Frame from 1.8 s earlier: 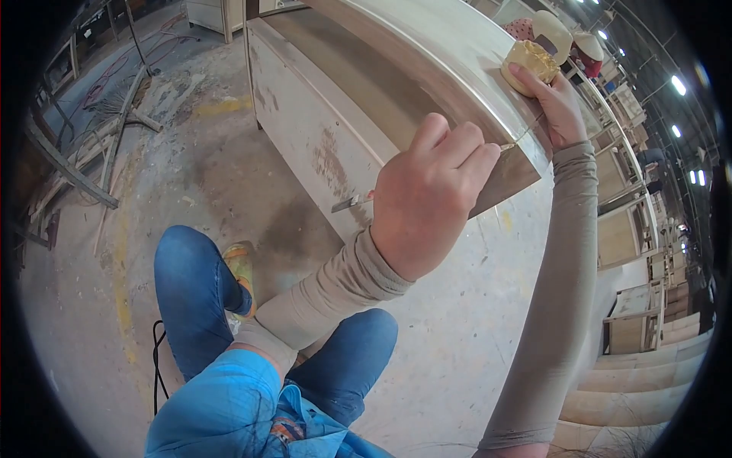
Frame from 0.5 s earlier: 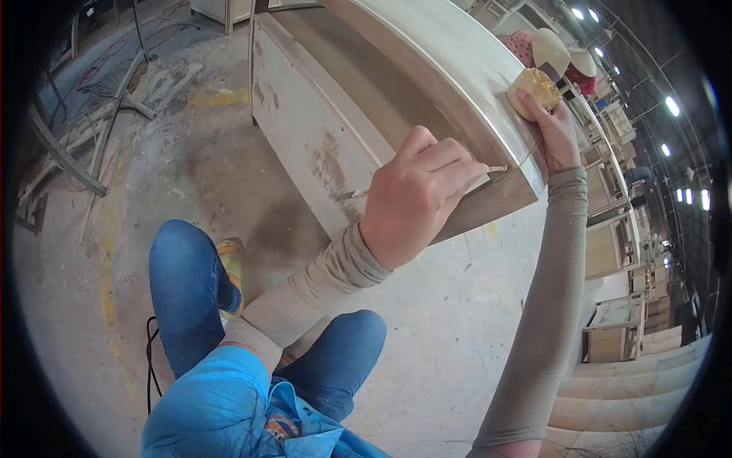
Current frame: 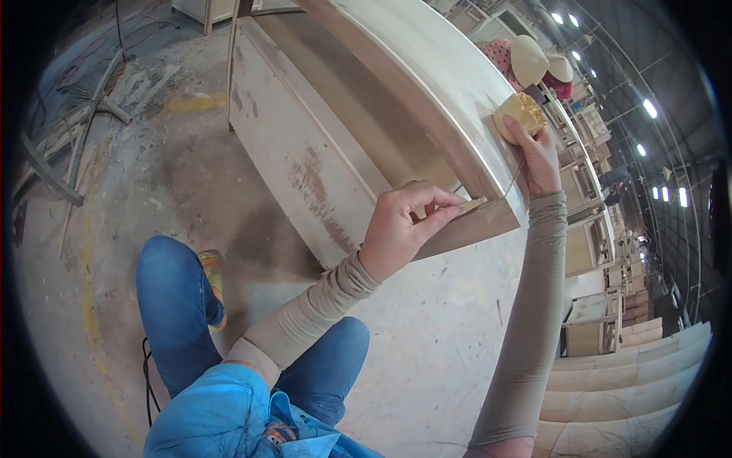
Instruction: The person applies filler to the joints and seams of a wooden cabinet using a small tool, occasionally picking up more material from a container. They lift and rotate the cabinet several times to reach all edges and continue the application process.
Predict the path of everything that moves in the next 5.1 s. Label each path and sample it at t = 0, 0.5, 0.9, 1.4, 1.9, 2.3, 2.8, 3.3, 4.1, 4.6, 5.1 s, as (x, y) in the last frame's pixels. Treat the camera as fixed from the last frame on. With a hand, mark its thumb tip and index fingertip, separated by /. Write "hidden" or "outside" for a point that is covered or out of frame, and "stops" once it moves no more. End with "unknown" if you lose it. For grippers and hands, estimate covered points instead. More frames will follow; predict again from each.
small metal filler knife: (432, 218) (422, 211) (432, 208) (436, 206) (424, 195) (427, 194) (431, 206) (429, 209) (426, 196) (414, 179) (410, 186)
left hand: (452, 214)/(457, 206) (461, 213)/(470, 202) (469, 211)/(481, 201) (463, 212)/(480, 199) (448, 211)/(471, 204) (457, 208)/(480, 200) (467, 206)/(486, 196) (469, 214)/(490, 200) (461, 206)/(480, 197) (448, 203)/(468, 197) (443, 210)/(462, 204)

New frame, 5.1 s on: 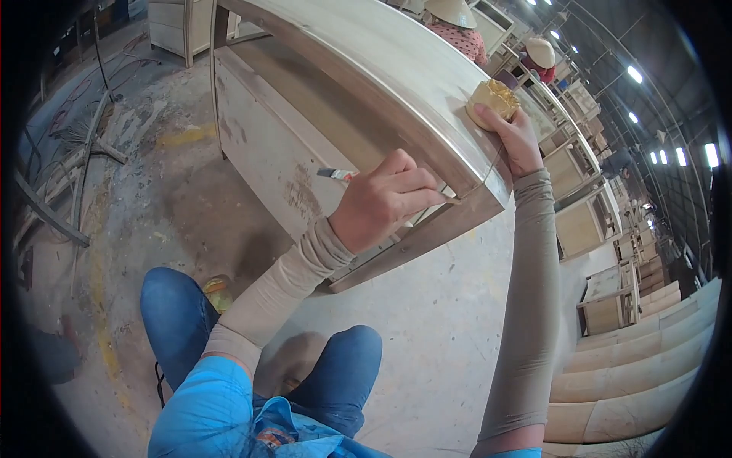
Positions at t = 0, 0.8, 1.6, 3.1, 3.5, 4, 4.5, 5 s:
small metal filler knife: (389, 187) (395, 186) (416, 194) (393, 220) (304, 226) (319, 261) (358, 261) (369, 257)
left hand: (424, 204)/(441, 196) (435, 200)/(450, 187) (441, 190)/(454, 179) (415, 213)/(424, 203) (325, 226)/(330, 216) (339, 259)/(343, 251) (375, 261)/(374, 248) (388, 254)/(386, 245)
right hand: (479, 105)/(482, 96) (478, 105)/(482, 96) (479, 104)/(482, 95) (479, 105)/(482, 94) (478, 105)/(479, 95) (482, 105)/(483, 96) (487, 98)/(480, 107) (493, 104)/(488, 114)

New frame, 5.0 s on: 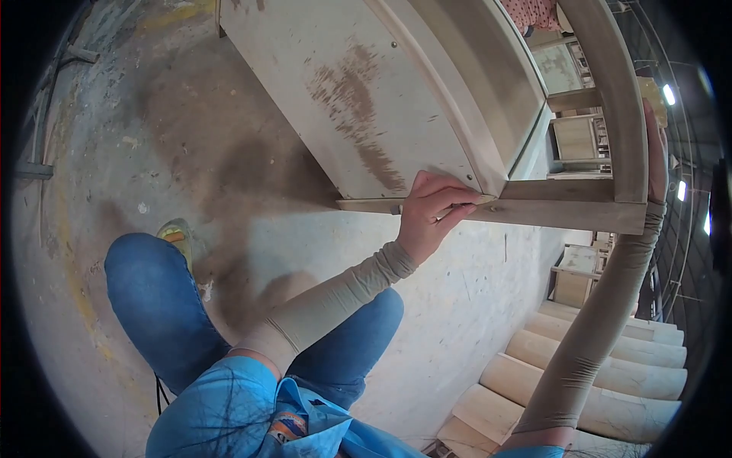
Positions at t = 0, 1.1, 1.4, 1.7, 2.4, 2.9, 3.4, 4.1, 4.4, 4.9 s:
small metal filler knife: (444, 206) (423, 185) (438, 174) (426, 169) (422, 180) (431, 178) (449, 156) (488, 165) (477, 176) (482, 164)
left hand: (470, 208)/(474, 198) (451, 201)/(468, 192) (463, 197)/(485, 187) (450, 200)/(475, 189) (452, 200)/(464, 191) (463, 200)/(475, 192) (472, 162)/(492, 155) (484, 179)/(516, 158) (482, 196)/(515, 174) (490, 204)/(506, 184)
right hand: (646, 103)/(628, 102) (642, 118)/(635, 94) (645, 116)/(636, 96) (647, 117)/(640, 96) (647, 116)/(635, 102) (646, 112)/(632, 97) (646, 105)/(632, 96) stops

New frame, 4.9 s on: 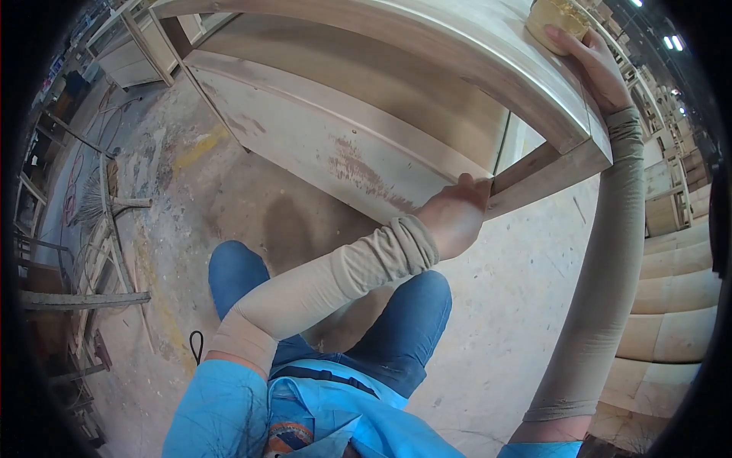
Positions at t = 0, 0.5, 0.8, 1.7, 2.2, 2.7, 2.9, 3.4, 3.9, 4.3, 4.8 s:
small metal filler knife: (447, 185) (442, 176) (439, 170) (483, 176) (473, 184) (474, 184) (475, 184) (476, 183) (463, 176) (468, 172) (466, 162)
yellow filler container: (558, 23) (555, 30) (562, 28) (575, 39) stops
left hand: (475, 208)/(485, 184) (466, 199)/(484, 192) (431, 181)/(458, 166) (476, 173)/(485, 178) (466, 187)/(475, 196) (464, 187)/(472, 188) (478, 216)/(476, 210) (466, 181)/(470, 182) (465, 185)/(474, 187) (466, 178)/(479, 185) (471, 169)/(482, 175)
right hand: (552, 27)/(543, 21) (550, 24)/(544, 9) (545, 25)/(547, 24) (557, 41)/(560, 40) (559, 42)/(561, 35) (560, 44)/(559, 36) (561, 45)/(559, 39) (558, 47)/(556, 42) (562, 44)/(558, 39) stops

